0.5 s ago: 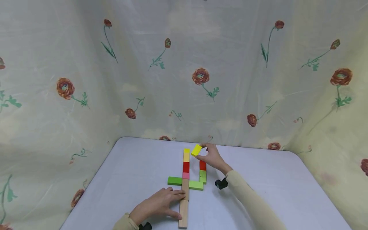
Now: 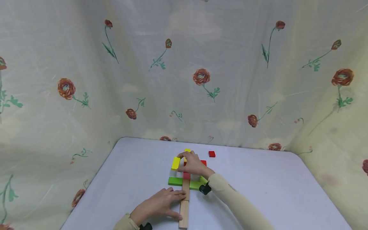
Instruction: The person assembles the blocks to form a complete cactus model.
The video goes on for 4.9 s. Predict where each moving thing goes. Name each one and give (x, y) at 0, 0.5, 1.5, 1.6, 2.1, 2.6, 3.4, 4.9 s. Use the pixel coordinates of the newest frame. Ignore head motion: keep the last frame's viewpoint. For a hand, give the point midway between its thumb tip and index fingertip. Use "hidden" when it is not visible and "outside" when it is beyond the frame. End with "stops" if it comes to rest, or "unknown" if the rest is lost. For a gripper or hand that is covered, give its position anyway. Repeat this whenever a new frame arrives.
yellow rectangular block: (176, 164) (170, 170) stops
right hand: (181, 160) (175, 166) (177, 175) (177, 176) (177, 175) (177, 174) (174, 161) (205, 143)

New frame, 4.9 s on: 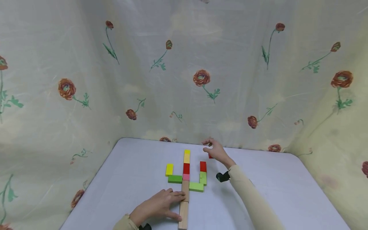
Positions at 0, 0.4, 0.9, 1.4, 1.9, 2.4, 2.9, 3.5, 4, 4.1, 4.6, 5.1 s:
small red square block: (210, 157) (210, 157) (210, 157) (212, 155) (211, 155) (209, 152) (194, 152) (175, 158) (174, 161) (173, 161) stops
right hand: (205, 144) (218, 147) (216, 150) (215, 153) (215, 154) (213, 150) (197, 150) (180, 155) (179, 158) stops

